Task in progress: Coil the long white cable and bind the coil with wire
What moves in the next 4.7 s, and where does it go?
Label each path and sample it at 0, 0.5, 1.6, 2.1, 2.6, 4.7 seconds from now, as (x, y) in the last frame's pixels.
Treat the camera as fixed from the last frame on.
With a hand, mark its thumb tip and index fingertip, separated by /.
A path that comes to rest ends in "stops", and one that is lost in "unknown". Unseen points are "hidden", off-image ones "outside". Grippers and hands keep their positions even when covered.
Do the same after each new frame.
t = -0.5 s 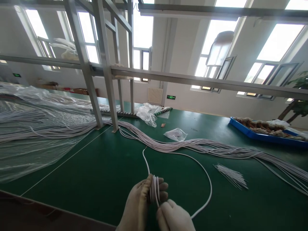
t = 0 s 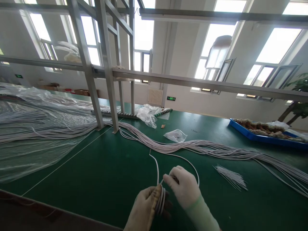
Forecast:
long white cable: (161, 200) (147, 189) (156, 197) (141, 184) (153, 192) (145, 189)
left hand: (163, 186)/(164, 196) (147, 175)/(153, 183) unknown
right hand: (167, 179)/(168, 185) (162, 197)/(164, 208) (158, 171)/(161, 176) (157, 197)/(158, 208) (154, 179)/(155, 184) (160, 204)/(157, 210)

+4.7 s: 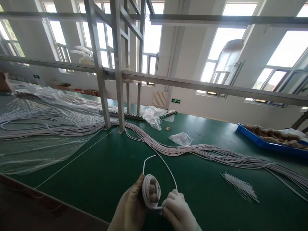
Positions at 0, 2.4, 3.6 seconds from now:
long white cable: (151, 191) (170, 207) (170, 212)
right hand: (165, 208)/(162, 214) (180, 204)/(175, 204) (179, 205)/(169, 198)

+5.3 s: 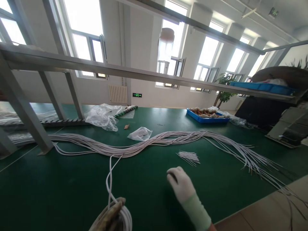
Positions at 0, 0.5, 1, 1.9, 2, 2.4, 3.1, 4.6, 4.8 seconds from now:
short white wire tie: hidden hidden (147, 198) outside outside (134, 225) hidden (130, 224) (124, 226)
right hand: (170, 178)/(166, 177) (185, 166)/(185, 166) (158, 204)/(152, 207) outside outside/(123, 228) (137, 217)/outside (135, 213)/(132, 226) (130, 225)/(134, 229) outside/(124, 228)

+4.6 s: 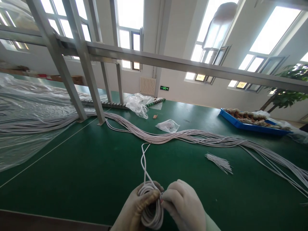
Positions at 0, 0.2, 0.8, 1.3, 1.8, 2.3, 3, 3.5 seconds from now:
long white cable: (152, 206) (151, 208) (155, 210) (156, 210) (157, 212) (155, 192) (151, 194) (151, 200)
short white wire tie: (161, 198) (160, 198) (169, 215) (170, 209) (167, 195) (166, 185) (161, 193) hidden
left hand: (158, 189)/(164, 194) (156, 189)/(159, 195) (162, 199)/(159, 205) (157, 218)/(155, 201) (161, 203)/(158, 203) (166, 186)/(161, 188) (163, 189)/(159, 189) (158, 186)/(157, 186)
right hand: (162, 199)/(164, 203) (166, 208)/(158, 199) (165, 208)/(167, 204) (170, 209)/(165, 207) (169, 207)/(173, 211) (164, 186)/(167, 195) (161, 189)/(162, 198) (161, 195)/(163, 196)

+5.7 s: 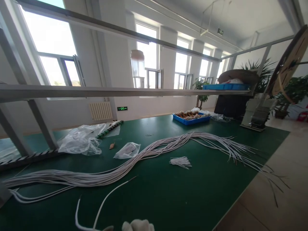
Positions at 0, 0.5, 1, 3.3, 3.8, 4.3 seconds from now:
short white wire tie: hidden hidden hidden hidden (149, 211) outside

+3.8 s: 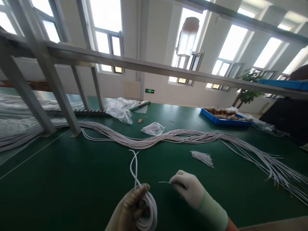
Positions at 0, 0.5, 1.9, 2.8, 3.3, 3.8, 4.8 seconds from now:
long white cable: (147, 210) (146, 216) (149, 217) (146, 223) (143, 224) (144, 223) (145, 217)
short white wire tie: (166, 182) (143, 211) (151, 199) (154, 206) (150, 206) (149, 207) hidden
left hand: (149, 198)/(147, 191) (145, 200)/(150, 198) (152, 208)/(150, 197) (144, 200)/(146, 202) unknown
right hand: (176, 184)/(170, 183) (156, 203)/(152, 208) (154, 192)/(149, 196) (157, 206)/(153, 207) (154, 210)/(153, 209) (153, 206)/(152, 208) (157, 211)/(160, 218)

